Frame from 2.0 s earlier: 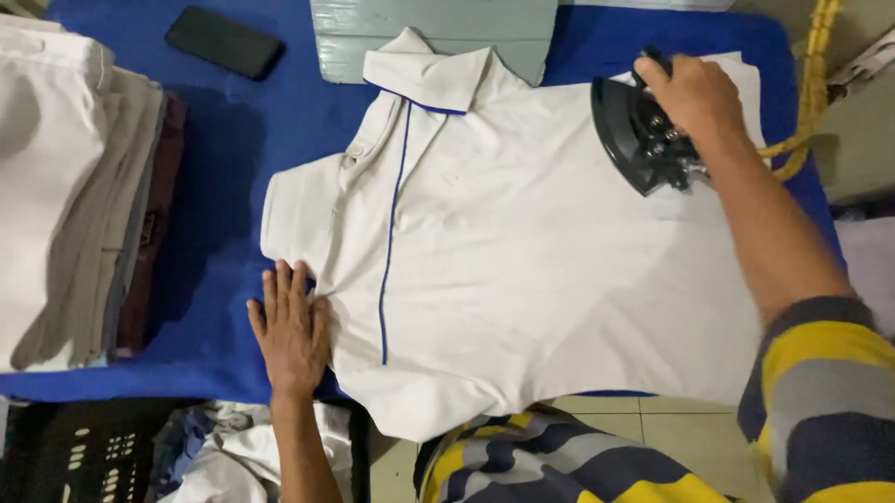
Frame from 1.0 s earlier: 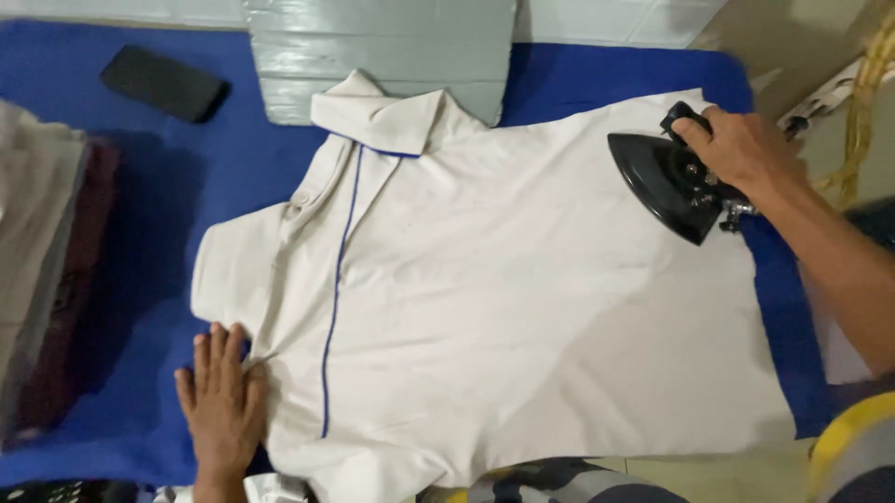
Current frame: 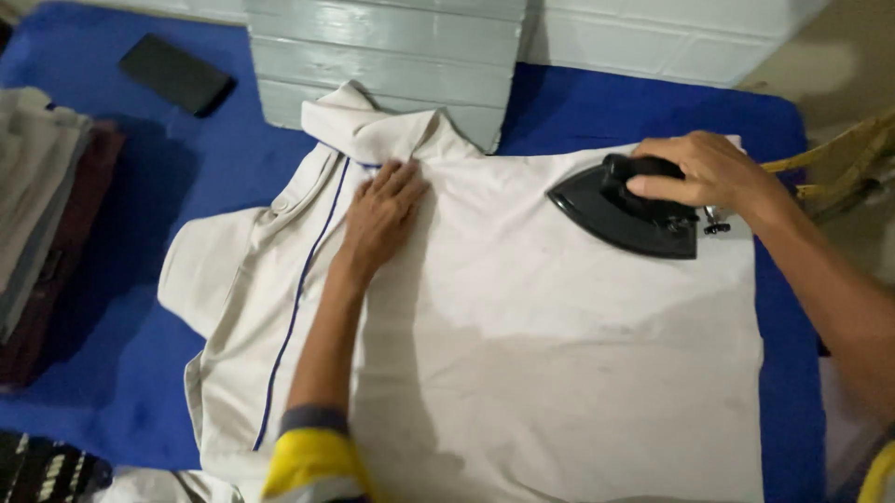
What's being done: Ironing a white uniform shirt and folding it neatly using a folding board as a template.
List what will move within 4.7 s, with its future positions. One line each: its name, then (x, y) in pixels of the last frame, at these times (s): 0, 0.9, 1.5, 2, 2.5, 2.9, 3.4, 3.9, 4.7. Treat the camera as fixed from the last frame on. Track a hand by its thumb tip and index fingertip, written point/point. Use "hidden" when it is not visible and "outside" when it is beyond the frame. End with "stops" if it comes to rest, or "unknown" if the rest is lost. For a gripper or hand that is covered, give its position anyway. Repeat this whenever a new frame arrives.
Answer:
black steam iron: (632, 207) (490, 200) (745, 215) (796, 271) (769, 235) (765, 238) (763, 231) (760, 188) (732, 172)
left hand: (416, 203)/(425, 183) (374, 228)/(366, 193) (372, 234)/(362, 197) (373, 235)/(364, 198) (434, 221)/(455, 197) (692, 138)/(730, 127) (707, 128)/(731, 129) (649, 131)/(696, 104) (415, 224)/(411, 187)
right hand: (634, 186)/(633, 175) (455, 168)/(488, 165) (758, 150)/(786, 180) (831, 204)/(835, 238) (796, 169)/(809, 199) (785, 190)/(807, 203) (783, 187)/(806, 202) (796, 126)/(806, 155) (749, 105)/(762, 139)

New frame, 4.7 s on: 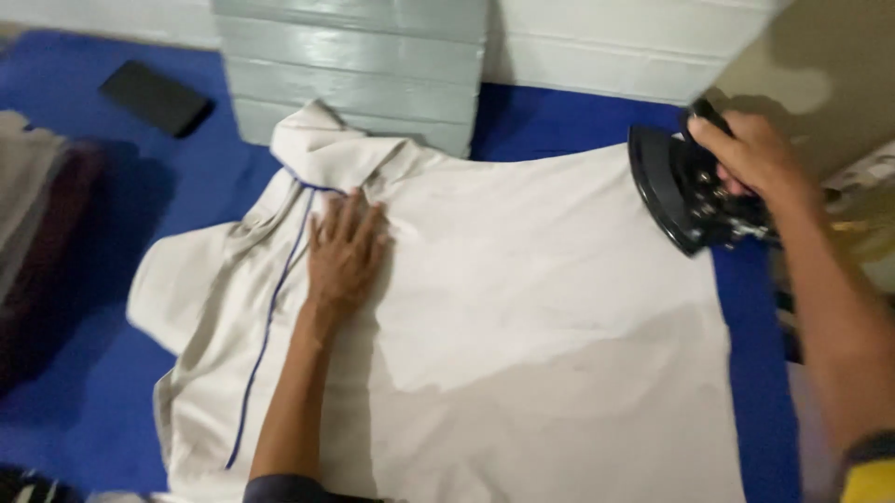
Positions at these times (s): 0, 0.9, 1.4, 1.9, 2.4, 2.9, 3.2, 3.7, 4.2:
black steam iron: (685, 184) (416, 215) (413, 283) (309, 217) (298, 234) (250, 285) (232, 257) (273, 213) (267, 319)
left hand: (383, 240)/(379, 204) (337, 222)/(331, 195) (291, 162)/(266, 119) (246, 241)/(247, 208) (197, 272)/(203, 237) (191, 272)/(198, 236) (186, 264)/(189, 234) (172, 264)/(182, 242) (193, 264)/(198, 237)
right hand: (695, 122)/(711, 153) (380, 172)/(431, 172) (403, 251)/(442, 256) (250, 167)/(314, 171) (242, 187)/(311, 187) (193, 257)/(259, 243) (171, 227)/(239, 204) (219, 153)/(285, 172) (214, 293)/(275, 272)

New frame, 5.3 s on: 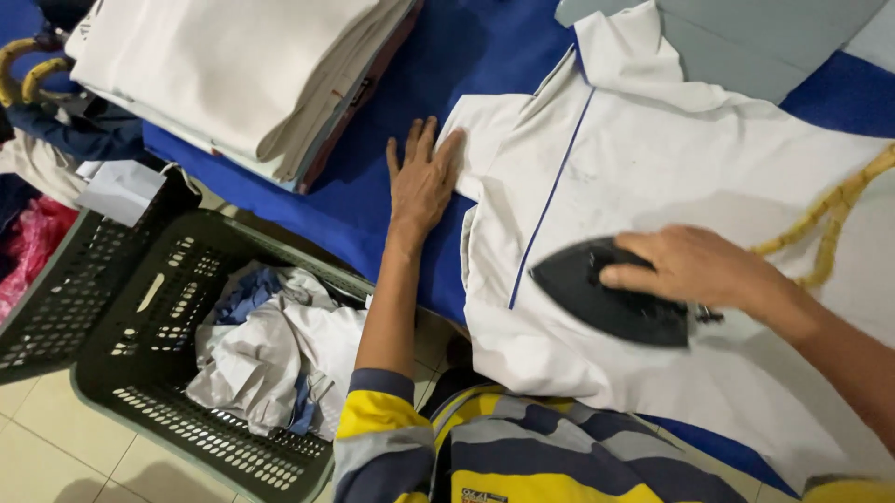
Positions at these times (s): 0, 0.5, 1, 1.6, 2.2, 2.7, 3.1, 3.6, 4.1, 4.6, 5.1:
black steam iron: (618, 291) (678, 396) (836, 462) outside (777, 446) outside outside outside outside outside hidden
white shirt with blue piping: (685, 251) (685, 251) (685, 251) (685, 251) (685, 251) (685, 251) (685, 251) (685, 251) (685, 251) (684, 273) (704, 290)
left hand: (453, 163)/(458, 133) (440, 165)/(451, 133) (475, 245)/(482, 211) (473, 244)/(489, 215) (474, 245)/(491, 215) (461, 243)/(489, 219) (465, 247)/(488, 216) (472, 251)/(493, 218) (470, 239)/(474, 209) (468, 246)/(456, 248) (467, 276)/(475, 243)
right hand: (605, 279)/(617, 271) (680, 411)/(709, 405) (853, 440)/(860, 438) outside (733, 411)/(766, 405) (842, 492)/(837, 483) outside outside outside (892, 469)/outside unknown

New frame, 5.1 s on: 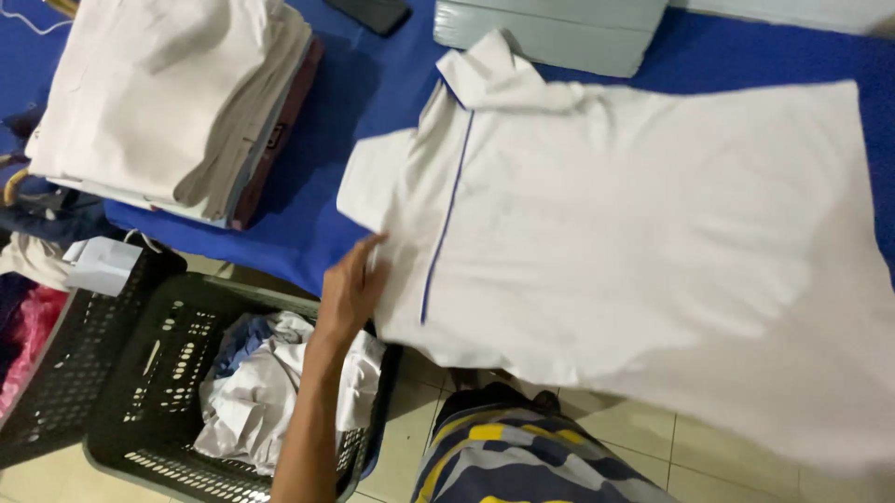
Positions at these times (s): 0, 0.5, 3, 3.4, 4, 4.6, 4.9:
black steam iron: hidden hidden hidden hidden (821, 170) (448, 40) (422, 36)
left hand: (381, 268)/(382, 237) (462, 164)/(473, 145) (599, 55)/(593, 46) (589, 66)/(588, 45) (482, 55)/(478, 50) (429, 48)/(449, 12) (382, 75)/(389, 54)

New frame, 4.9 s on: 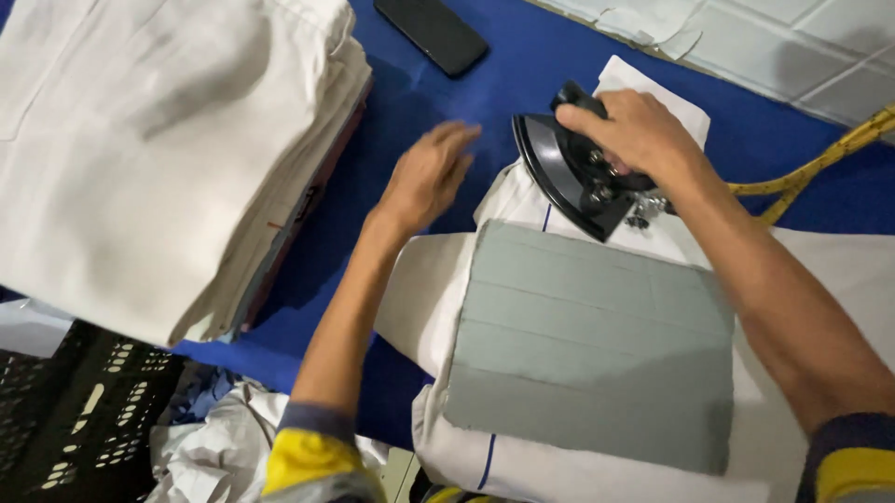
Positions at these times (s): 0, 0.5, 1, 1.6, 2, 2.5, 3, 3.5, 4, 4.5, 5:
black steam iron: (576, 168) (606, 204) (547, 216) (486, 215) (581, 245) (547, 239) (474, 227) (473, 224) (601, 230) (562, 160) (671, 265)
left hand: (467, 158)/(479, 132) (488, 371)/(492, 326) (477, 382)/(484, 341) (464, 386)/(474, 349) (459, 391)/(465, 376) (456, 386)/(467, 368) (453, 377)/(463, 347) (389, 348)/(383, 311) (388, 349)/(388, 321) (391, 341)/(391, 316) (397, 349)/(396, 322)
right hand: (562, 114)/(600, 147) (599, 166)/(637, 181) (532, 193)/(567, 185) (457, 185)/(505, 184) (587, 246)/(609, 227) (549, 236)/(561, 200) (435, 193)/(494, 193) (439, 185)/(490, 183) (600, 184)/(640, 206) (546, 93)/(592, 135) (659, 226)/(703, 242)

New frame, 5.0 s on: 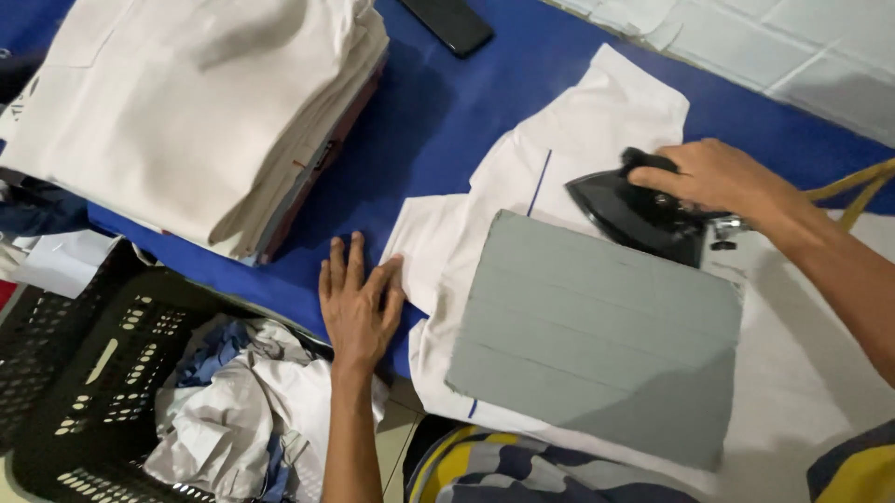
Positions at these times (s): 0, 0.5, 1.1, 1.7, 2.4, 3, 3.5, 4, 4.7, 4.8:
black steam iron: (643, 212) (803, 256) (728, 219) (757, 252) outside (869, 226) outside outside outside outside
left hand: (396, 280)/(396, 257) (396, 287)/(398, 262) (395, 282)/(399, 261) (391, 284)/(393, 261) (390, 283)/(392, 266) (388, 286)/(388, 267) (390, 288)/(388, 268) (388, 293)/(389, 268) (369, 278)/(372, 254) (368, 271)/(378, 257)
right hand: (632, 175)/(671, 193) (820, 198)/(845, 248) (727, 179)/(748, 190) (746, 192)/(786, 229) outside (894, 155)/outside outside outside outside outside

